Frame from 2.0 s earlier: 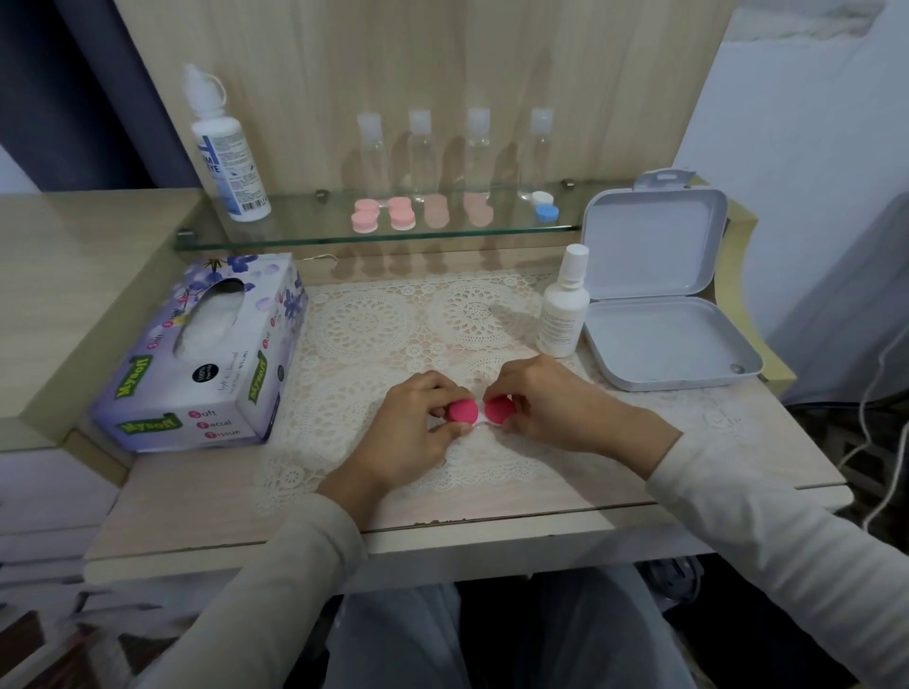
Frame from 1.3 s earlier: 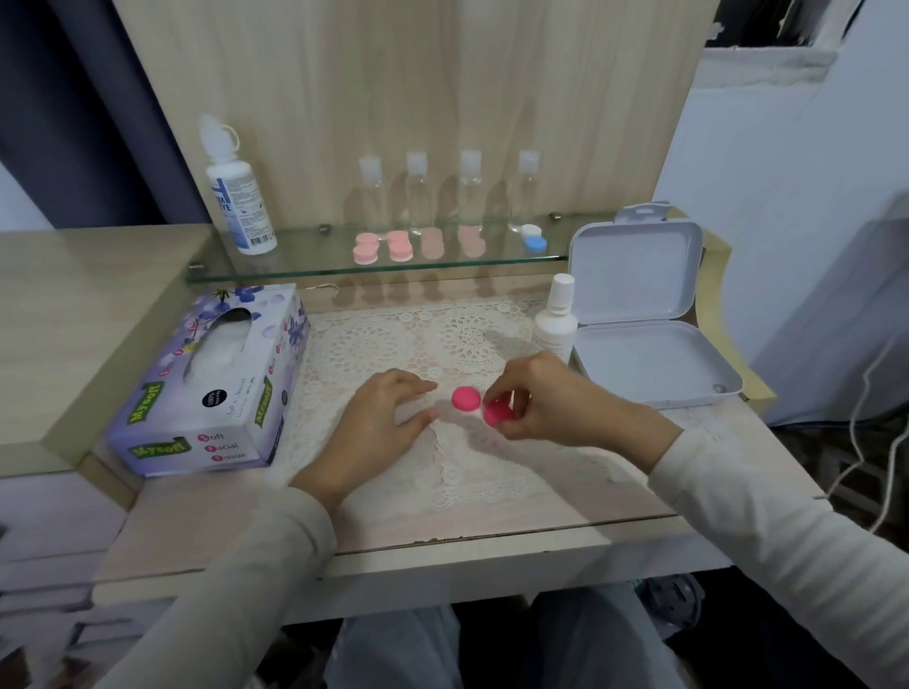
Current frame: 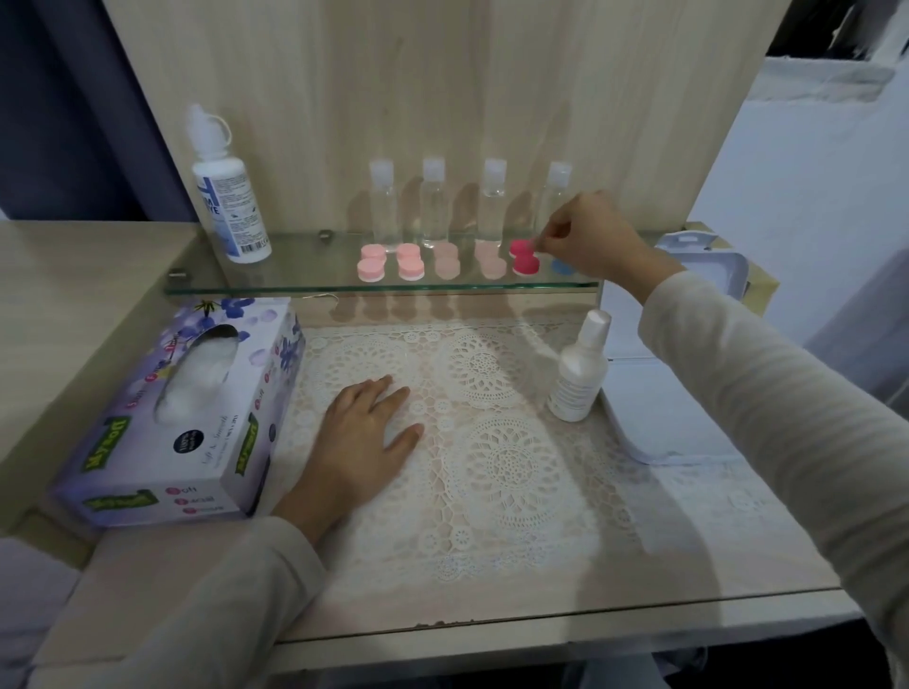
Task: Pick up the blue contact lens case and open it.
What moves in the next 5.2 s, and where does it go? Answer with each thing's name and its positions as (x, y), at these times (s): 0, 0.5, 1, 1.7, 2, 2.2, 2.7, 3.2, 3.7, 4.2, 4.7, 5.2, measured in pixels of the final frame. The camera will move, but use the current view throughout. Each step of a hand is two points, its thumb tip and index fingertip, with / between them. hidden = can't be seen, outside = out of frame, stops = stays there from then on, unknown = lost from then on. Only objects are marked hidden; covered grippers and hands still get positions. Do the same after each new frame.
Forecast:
clear contact lens case base: (560, 264) (548, 271) (536, 278) (486, 486) (486, 488) (486, 490) (488, 495) (486, 497) (482, 500) (490, 495) stops
white lens case cap: (557, 252) (557, 252) (522, 270) (472, 487) (471, 488) (472, 491) (474, 500) (468, 498) (436, 519) (447, 524) stops
blue lens case cap: (562, 267) (555, 274) (547, 281) (501, 475) (500, 482) (500, 482) (501, 481) (496, 486) (496, 484) (501, 479) (505, 482) (520, 462)
left hand: (422, 422)/(406, 378) (421, 424)/(406, 379) (428, 421)/(405, 383) (465, 491)/(482, 461) (481, 489)/(472, 465) (484, 494)/(480, 456) (474, 503)/(492, 465) (484, 498)/(459, 479) (481, 544)/(458, 475) (495, 512)/(486, 478) stops
right hand: (533, 242)/(552, 251) (552, 265)/(572, 244) (546, 282)/(543, 267) (508, 490)/(503, 483) (493, 499)/(486, 473) (495, 502)/(483, 471) (495, 498)/(481, 469) (490, 504)/(478, 472) (495, 500)/(481, 471) (501, 496)/(512, 484) (501, 488)/(495, 473) (523, 472)/(506, 455)

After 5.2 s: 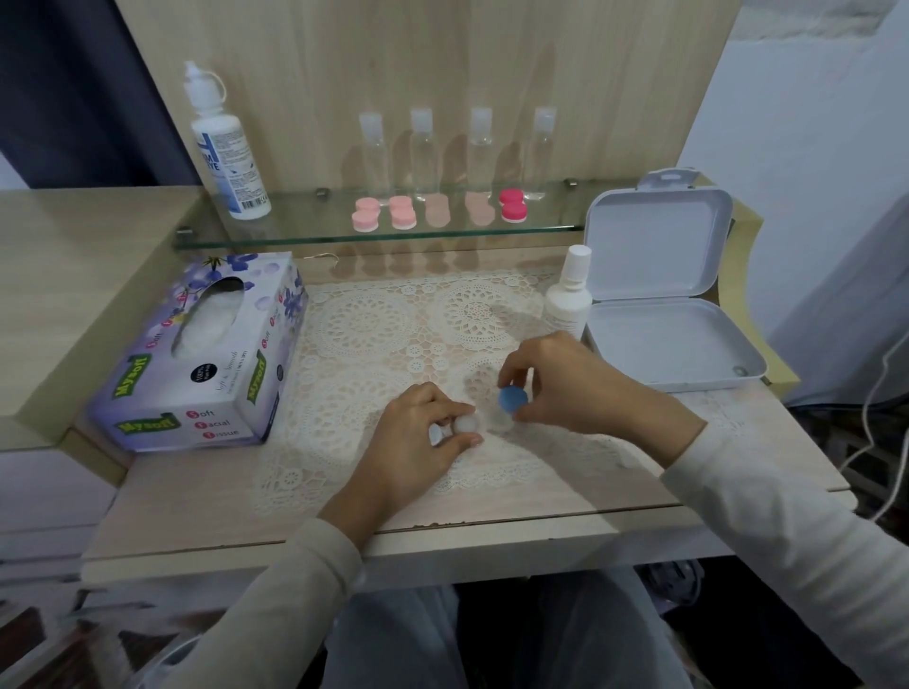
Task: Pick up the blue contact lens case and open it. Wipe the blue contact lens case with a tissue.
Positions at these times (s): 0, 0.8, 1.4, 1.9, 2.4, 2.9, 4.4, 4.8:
clear contact lens case base: (480, 422) (481, 420) (574, 371) (701, 307) (695, 309) (693, 313) (447, 405) (448, 406)
blue lens case cap: (513, 399) (540, 423) stops
left hand: (483, 433)/(478, 402) (483, 434)/(479, 404) (494, 424)/(485, 380) (570, 438)/(561, 406) (567, 437)/(562, 404) (568, 437)/(562, 400) (214, 304)/(218, 296) (209, 318)/(220, 323)
right hand: (511, 399)/(496, 385) (489, 432)/(492, 401) (570, 385)/(580, 364) (700, 317)/(697, 295) (699, 320)/(682, 298) (697, 327)/(688, 303) (458, 421)/(469, 390) (458, 421)/(469, 393)

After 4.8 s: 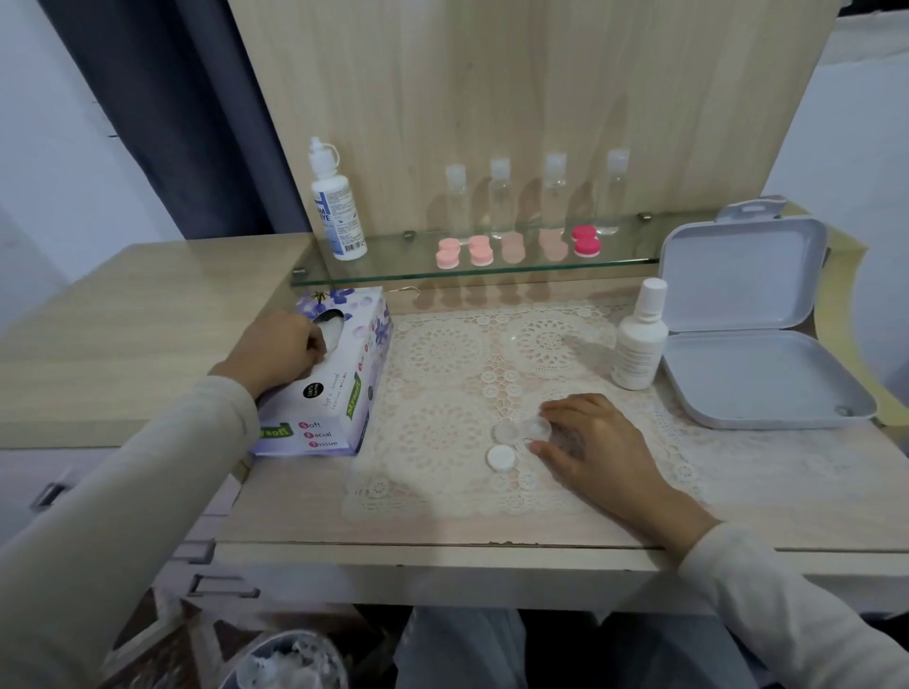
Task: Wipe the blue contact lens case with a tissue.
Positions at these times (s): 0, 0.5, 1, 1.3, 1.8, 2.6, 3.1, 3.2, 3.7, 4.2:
clear contact lens case base: (521, 430) (520, 431) (522, 431) hidden hidden (526, 429) (547, 431) (560, 438) (564, 444) (560, 445)
white tissue: (330, 335) (319, 300) (455, 373) (506, 435) (511, 426) (459, 438) (499, 454) (523, 455) (530, 447) (538, 446)
left hand: (315, 344)/(322, 348) (293, 272)/(298, 276) (449, 359)/(452, 340) (503, 404)/(507, 400) (495, 395)/(514, 390) (461, 411)/(467, 406) (510, 432)/(514, 431) (531, 436)/(533, 436) (548, 461)/(544, 450) (541, 441)/(535, 440)
right hand: (530, 446)/(542, 420) (529, 442)/(540, 422) (559, 358)/(556, 352) (523, 416)/(521, 409) (533, 425)/(525, 391) (540, 430)/(536, 403) (548, 438)/(542, 413) (559, 448)/(555, 425) (563, 454)/(558, 431) (564, 456)/(557, 431)

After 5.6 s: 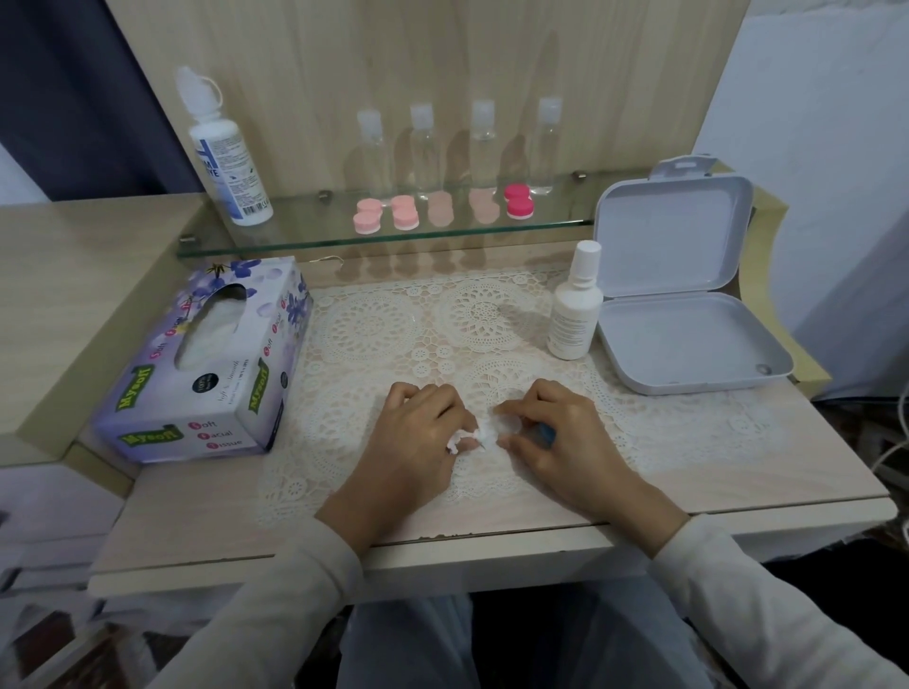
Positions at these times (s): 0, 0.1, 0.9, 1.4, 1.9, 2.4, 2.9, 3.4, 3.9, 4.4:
white tissue: (464, 439) (465, 438) (491, 451) (568, 434) (531, 416) (513, 419) (517, 424) (518, 424) (515, 416) (533, 424)
left hand: (477, 427)/(470, 429) (477, 427)/(470, 429) (493, 433)/(496, 428) (493, 437)/(480, 386) (493, 437)/(486, 410) (490, 438)/(484, 418) stops
right hand: (500, 438)/(490, 411) (500, 435)/(490, 409) (510, 436)/(497, 419) (571, 396)/(578, 408) (523, 427)/(518, 415) (508, 432)/(510, 432) (513, 427)/(513, 431) (514, 427)/(514, 433) (512, 434)/(507, 431) (517, 424)/(518, 421)

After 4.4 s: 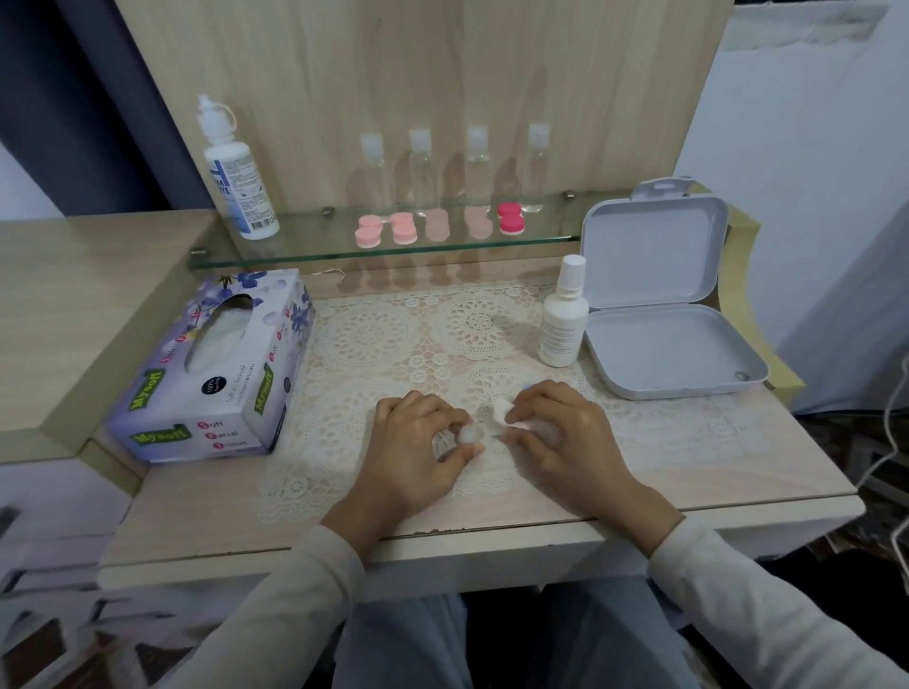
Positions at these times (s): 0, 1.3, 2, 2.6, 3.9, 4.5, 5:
clear contact lens case base: (481, 430) (486, 414) (492, 420) (493, 419) (468, 403) (474, 416) (474, 417)
white tissue: (523, 426) (483, 433) (473, 464) (482, 468) (502, 448) (516, 446) (513, 439)
left hand: (487, 441)/(474, 424) (499, 426)/(479, 407) (475, 423)/(482, 394) (478, 421)/(483, 408) (465, 391)/(473, 371) (475, 419)/(486, 396) (477, 418)/(487, 397)
right hand: (508, 426)/(509, 423) (490, 420)/(494, 411) (496, 427)/(491, 413) (492, 423)/(488, 408) (489, 430)/(509, 429) (489, 425)/(497, 398) (490, 418)/(506, 407)

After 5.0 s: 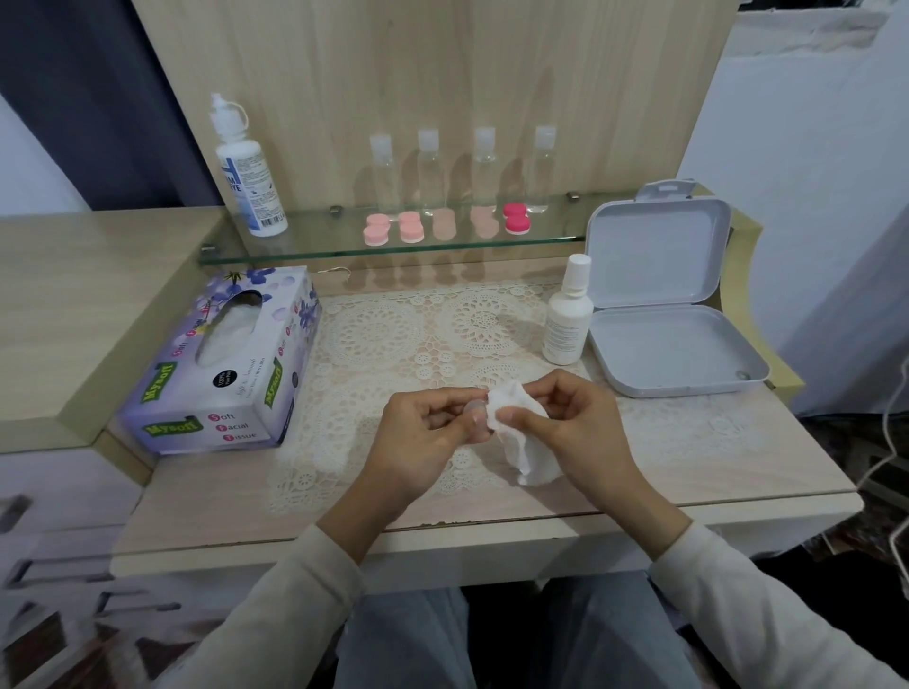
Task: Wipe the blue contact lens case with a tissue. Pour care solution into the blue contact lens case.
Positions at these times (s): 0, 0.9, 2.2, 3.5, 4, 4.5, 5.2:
white tissue: (520, 433) (558, 418) (243, 610) outside outside hidden hidden
left hand: (484, 412)/(494, 392) (474, 413)/(477, 393) (144, 657)/(156, 642) outside (186, 556)/(209, 537) (447, 443)/(438, 393) (470, 448)/(451, 390)
right hand: (497, 413)/(512, 403) (542, 387)/(542, 397) (189, 598)/(250, 594) (191, 662)/(198, 651) (259, 596)/(238, 583) (522, 411)/(517, 387) (556, 327)/(576, 293)

